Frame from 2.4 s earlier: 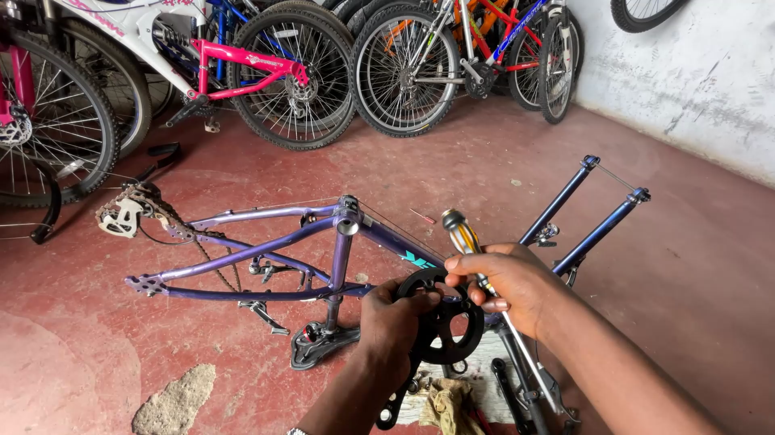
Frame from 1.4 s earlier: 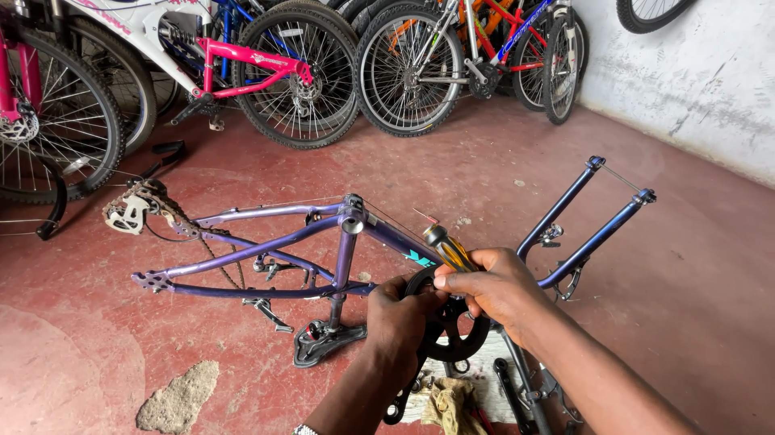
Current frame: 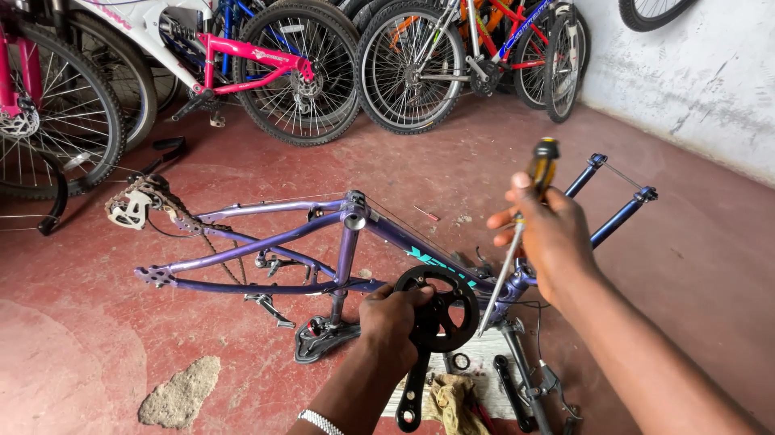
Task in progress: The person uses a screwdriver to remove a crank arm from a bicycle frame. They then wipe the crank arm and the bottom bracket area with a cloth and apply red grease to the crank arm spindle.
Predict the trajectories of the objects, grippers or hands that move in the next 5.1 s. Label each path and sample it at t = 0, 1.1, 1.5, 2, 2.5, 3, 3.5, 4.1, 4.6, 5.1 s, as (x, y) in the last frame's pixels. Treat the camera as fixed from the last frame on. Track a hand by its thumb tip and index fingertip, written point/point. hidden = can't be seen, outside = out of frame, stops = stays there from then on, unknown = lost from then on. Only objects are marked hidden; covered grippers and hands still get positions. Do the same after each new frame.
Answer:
black crank arm with chainring: (430, 318) (428, 313) (428, 316) (425, 320) (423, 326) stops
screwdriver with yellow and black handle: (521, 224) (511, 200) (508, 203) (492, 200) (449, 203) (457, 205) (456, 211) (462, 216) (453, 218) (464, 215)
left hand: (422, 288)/(418, 284) (437, 280)/(419, 276) (438, 279)/(419, 276) (427, 287)/(412, 282) (421, 296)/(402, 288) (428, 297)/(413, 288) (423, 299)/(407, 291) (419, 303)/(405, 291) stops
right hand: (518, 177)/(507, 197) (523, 173)/(521, 184) (520, 178)/(520, 186) (489, 178)/(497, 185) (434, 203)/(435, 198) (427, 215)/(442, 191) (427, 213)/(457, 184) (440, 198)/(466, 185) (431, 221)/(455, 181) (445, 221)/(468, 179)

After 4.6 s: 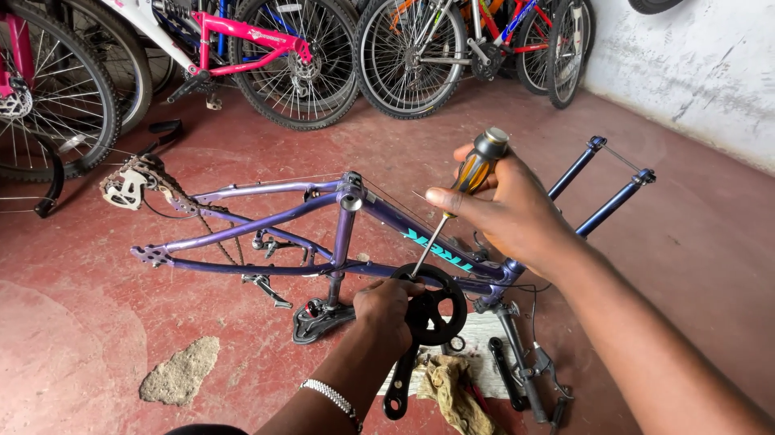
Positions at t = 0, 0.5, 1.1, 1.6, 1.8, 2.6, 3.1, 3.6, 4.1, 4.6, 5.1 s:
black crank arm with chainring: (423, 317) (424, 313) (422, 313) (419, 320) (417, 320) (412, 308) (400, 285) (401, 285) (398, 284) stops
screwdriver with yellow and black handle: (458, 198) (468, 196) (469, 193) (459, 202) (464, 204) (489, 175) (513, 193) (505, 196) (499, 196) (493, 208) (491, 216)
left hand: (417, 287)/(401, 279) (419, 284)/(402, 278) (421, 290)/(409, 275) (422, 297)/(411, 285) (427, 290)/(409, 284) (415, 282)/(388, 273) (388, 254)/(364, 261) (388, 252)/(361, 262) (384, 250)/(366, 259) (397, 248)/(360, 252) (391, 246)/(360, 244)
right hand: (435, 200)/(460, 161) (450, 201)/(474, 160) (467, 194)/(474, 152) (446, 191)/(468, 185) (460, 205)/(457, 182) (490, 154)/(508, 137) (523, 165)/(538, 158) (510, 169)/(522, 159) (505, 172)/(516, 162) (488, 188)/(506, 176) (502, 174)/(515, 182)

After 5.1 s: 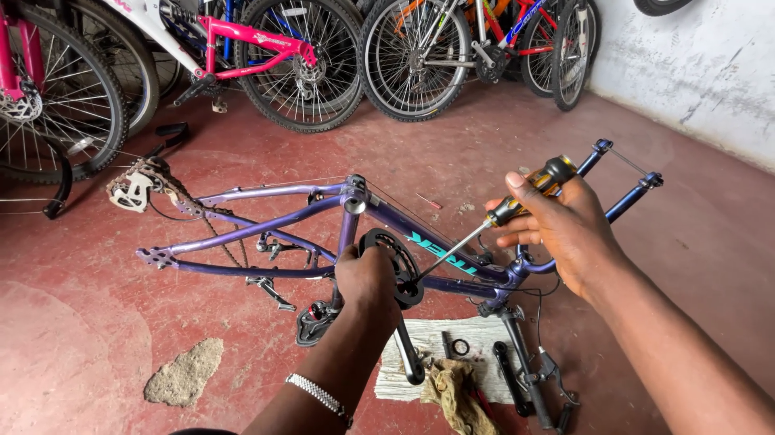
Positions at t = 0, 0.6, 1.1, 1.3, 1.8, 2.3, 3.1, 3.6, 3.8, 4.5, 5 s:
black crank arm with chainring: (400, 283) (402, 278) (378, 244) (377, 245) (384, 245) (381, 245) (379, 242) (385, 252) (392, 259) (382, 256) (401, 265)
screwdriver with yellow and black handle: (496, 216) (502, 231) (478, 260) (469, 290) (471, 298) (468, 310) (468, 311) (474, 315) (470, 326) (475, 306) (462, 281)
left hand: (396, 247)/(366, 245) (402, 248)/(388, 245) (383, 207)/(371, 207) (385, 213)/(384, 209) (387, 218)/(390, 209) (383, 216)/(392, 211) (381, 214)/(390, 217) (377, 224)/(386, 216) (390, 229)/(400, 231) (354, 221)/(378, 225) (385, 246)/(390, 231)
right hand: (508, 175)/(520, 183) (524, 202)/(562, 188) (504, 281)/(506, 262) (482, 307)/(489, 286) (465, 312)/(506, 326) (476, 293)/(462, 332) (475, 292)/(457, 329) (471, 332)/(497, 343) (467, 340)/(493, 352) (470, 277)/(447, 311) (469, 302)/(467, 291)

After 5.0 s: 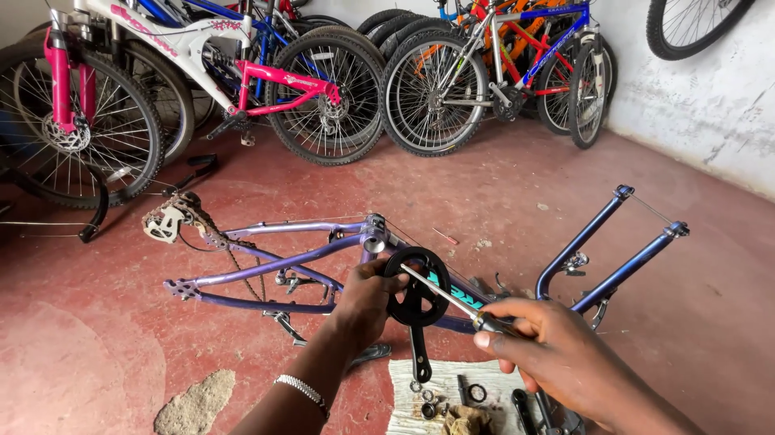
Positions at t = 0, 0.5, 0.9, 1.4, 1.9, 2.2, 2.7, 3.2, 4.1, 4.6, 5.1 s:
black crank arm with chainring: (417, 296) (416, 295) (415, 296) (416, 297) (409, 302) (405, 303) (404, 303) (419, 295) (461, 303) (444, 374) (443, 389)
screwdriver with yellow and black handle: (478, 318) (477, 318) (479, 320) (475, 322) (475, 323) (464, 314) (457, 341) (512, 293) (525, 299) (488, 366) (483, 390)
left hand: (402, 277)/(407, 262) (402, 275)/(408, 263) (400, 277)/(410, 266) (400, 278)/(411, 267) (403, 286)/(413, 271) (401, 290)/(412, 274) (393, 296)/(410, 283) (402, 275)/(404, 268) (457, 278)/(447, 254) (430, 346)/(425, 343) (426, 373)/(427, 369)
right hand: (485, 340)/(483, 327) (484, 341)/(481, 325) (486, 345)/(480, 323) (481, 347)/(477, 328) (489, 350)/(482, 323) (516, 334)/(477, 300) (456, 349)/(444, 322) (514, 301)/(501, 296) (489, 293)/(493, 279) (463, 349)/(472, 363) (486, 386)/(473, 410)

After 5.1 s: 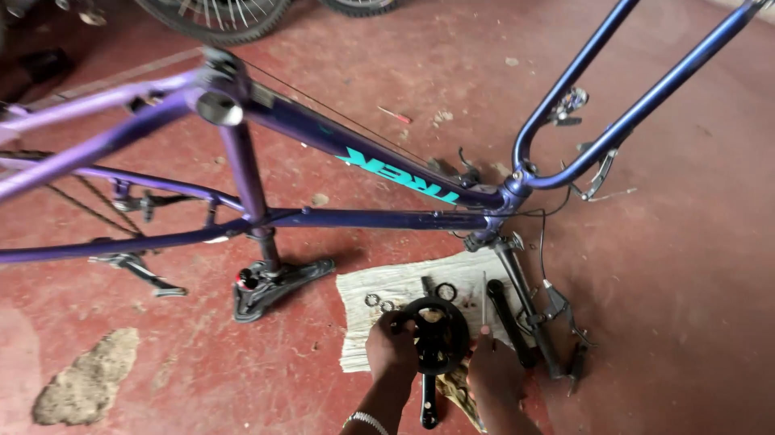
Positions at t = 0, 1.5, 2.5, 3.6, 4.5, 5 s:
black crank arm with chainring: (434, 343) (433, 371) (433, 371) (445, 337) (392, 259) (399, 268)
screwdriver with yellow and black handle: (484, 329) (482, 387) (482, 387) (538, 347) outside (495, 347)
left hand: (409, 328)/(409, 320) (437, 304)/(442, 302) (411, 277)/(417, 312) (387, 343)/(408, 354) (284, 313)/(343, 287) (279, 299)/(346, 299)
right hand: (489, 329)/(475, 357) (476, 332)/(481, 334) (482, 374)/(481, 362) (528, 375)/(542, 356) (489, 414)/(437, 388) (492, 325)/(459, 329)

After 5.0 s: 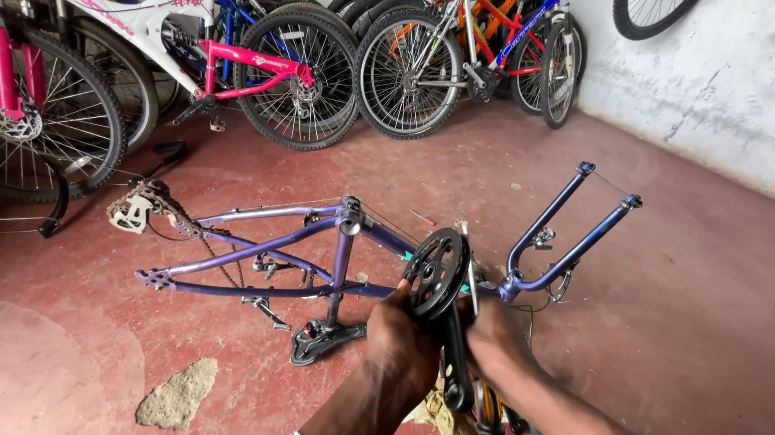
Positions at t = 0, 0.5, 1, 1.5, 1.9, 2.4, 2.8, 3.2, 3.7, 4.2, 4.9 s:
black crank arm with chainring: (440, 288) (438, 291) (448, 307) (455, 317) (454, 318) (454, 322) (456, 324) (456, 319) (455, 320) (449, 318) (437, 289)
screwdriver with yellow and black handle: (478, 332) (500, 315) (546, 286) (523, 283) (516, 290) (513, 293) (510, 296) (522, 283) (532, 287) (516, 289) (539, 342)
left hand: (404, 286)/(431, 285) (390, 286)/(423, 284) (411, 284)/(434, 289) (420, 285)/(442, 300) (420, 288)/(444, 307) (431, 286)/(444, 302) (434, 284)/(445, 299) (431, 288)/(447, 298) (424, 287)/(444, 306) (420, 287)/(439, 301) (396, 273)/(422, 283)
right hand: (477, 318)/(463, 321) (480, 298)/(480, 291) (509, 269)/(500, 264) (495, 289)/(487, 282) (491, 302)/(489, 297) (496, 302)/(496, 299) (495, 302)/(494, 299) (497, 300)/(492, 294) (495, 293)/(498, 284) (487, 291)/(492, 291) (501, 289)/(491, 301)

